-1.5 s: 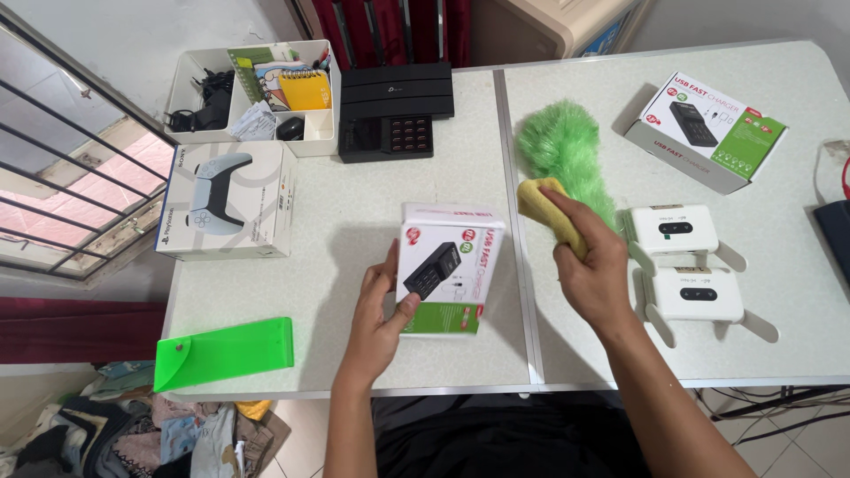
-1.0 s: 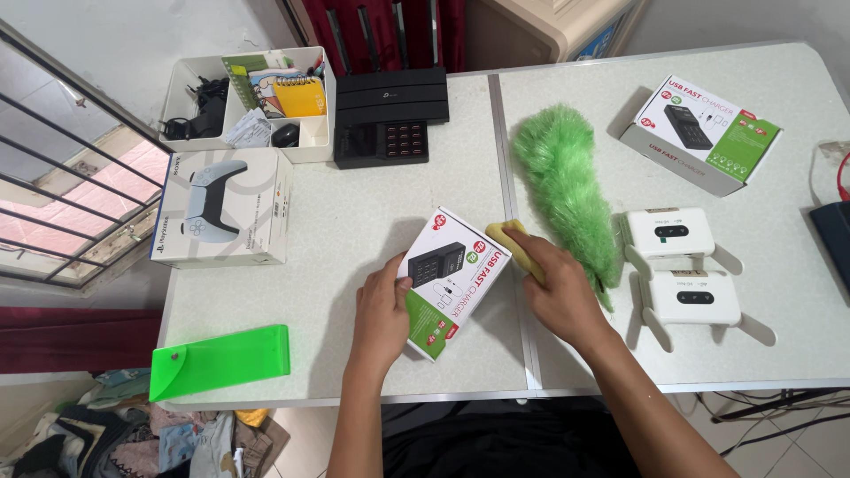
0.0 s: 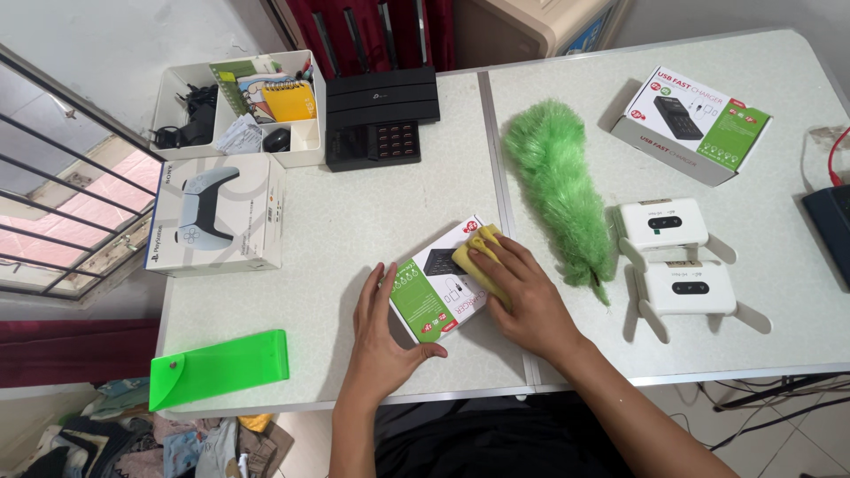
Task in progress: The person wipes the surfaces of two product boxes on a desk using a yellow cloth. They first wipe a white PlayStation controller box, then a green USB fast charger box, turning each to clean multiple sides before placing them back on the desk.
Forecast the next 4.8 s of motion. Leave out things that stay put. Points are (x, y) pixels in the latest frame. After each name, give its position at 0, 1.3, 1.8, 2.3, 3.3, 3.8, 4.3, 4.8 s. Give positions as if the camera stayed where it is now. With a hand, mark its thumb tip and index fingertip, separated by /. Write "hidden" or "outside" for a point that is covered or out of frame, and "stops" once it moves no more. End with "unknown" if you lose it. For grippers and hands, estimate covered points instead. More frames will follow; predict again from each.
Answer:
white and green USB fast charger box: (445, 281) (470, 270) (469, 269) (467, 269) (466, 265) (466, 263) (468, 264) (472, 258)
yellow cloth: (481, 260) (475, 267) (441, 252) (445, 291) (440, 277) (456, 242) (465, 259) (431, 274)
left hand: (453, 359)/(390, 265) (456, 333)/(387, 243) (457, 329)/(376, 249) (430, 307)/(370, 247) (453, 327)/(366, 252) (457, 328)/(368, 251) (457, 323)/(368, 250) (435, 303)/(368, 248)
right hand: (493, 297)/(471, 249) (452, 305)/(451, 254) (411, 284)/(405, 238) (422, 331)/(413, 280) (431, 312)/(414, 269) (428, 269)/(428, 224) (452, 292)/(443, 245) (417, 316)/(408, 266)

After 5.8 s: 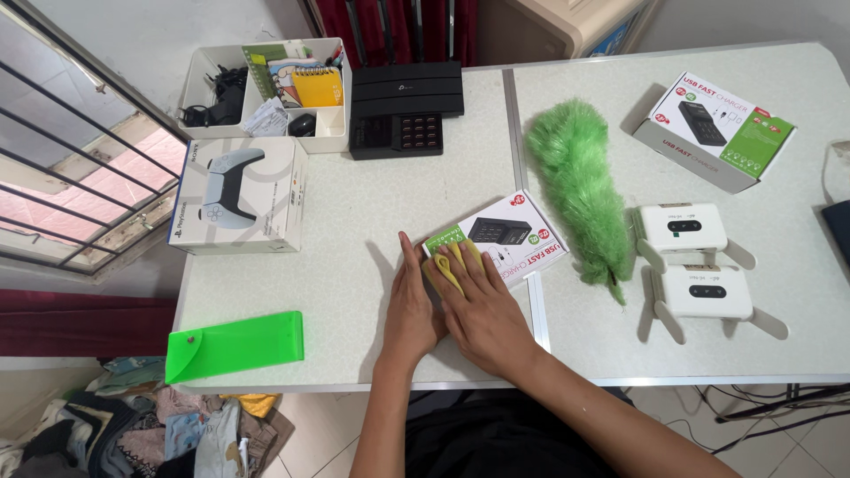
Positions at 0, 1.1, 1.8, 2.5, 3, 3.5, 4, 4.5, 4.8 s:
yellow cloth: (453, 270) (452, 242) (530, 212) (453, 237) (521, 211) (482, 253) (502, 216) (498, 222) (487, 232)
left hand: (460, 303)/(397, 232) (459, 287)/(398, 231) (478, 306)/(396, 226) (466, 295)/(399, 231) (479, 307)/(420, 230) (468, 304)/(419, 230) (482, 313)/(420, 232) stops
right hand: (447, 306)/(432, 259) (429, 276)/(427, 232) (507, 236)/(510, 194) (435, 273)/(430, 230) (499, 246)/(497, 200) (459, 285)/(455, 239) (479, 246)/(479, 201) (478, 248)/(473, 206) (462, 260)/(463, 215)

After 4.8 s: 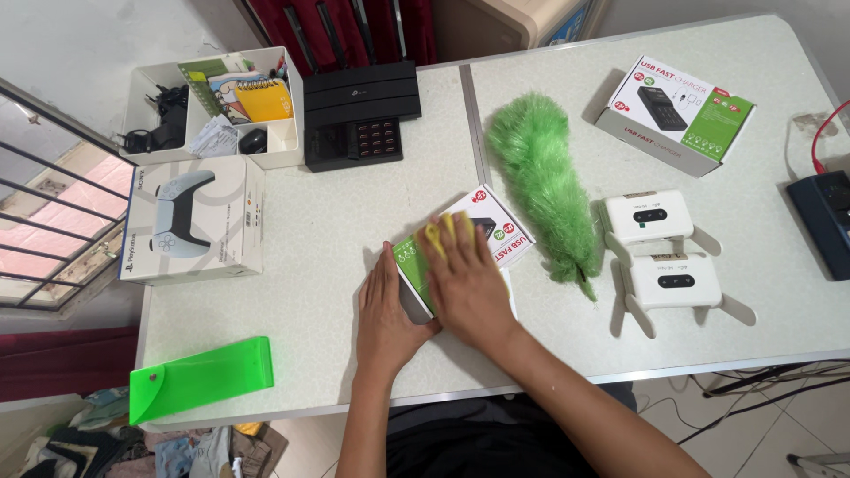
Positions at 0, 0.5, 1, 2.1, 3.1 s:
yellow cloth: (450, 242) (482, 228) (412, 263) (416, 239) (451, 261)
left hand: (448, 322)/(384, 244) (453, 321)/(380, 243) (434, 296)/(356, 246) (447, 315)/(359, 248) (450, 322)/(362, 247)
right hand: (428, 272)/(425, 227) (466, 263)/(459, 218) (390, 300)/(388, 255) (393, 275)/(388, 228) (430, 301)/(424, 254)

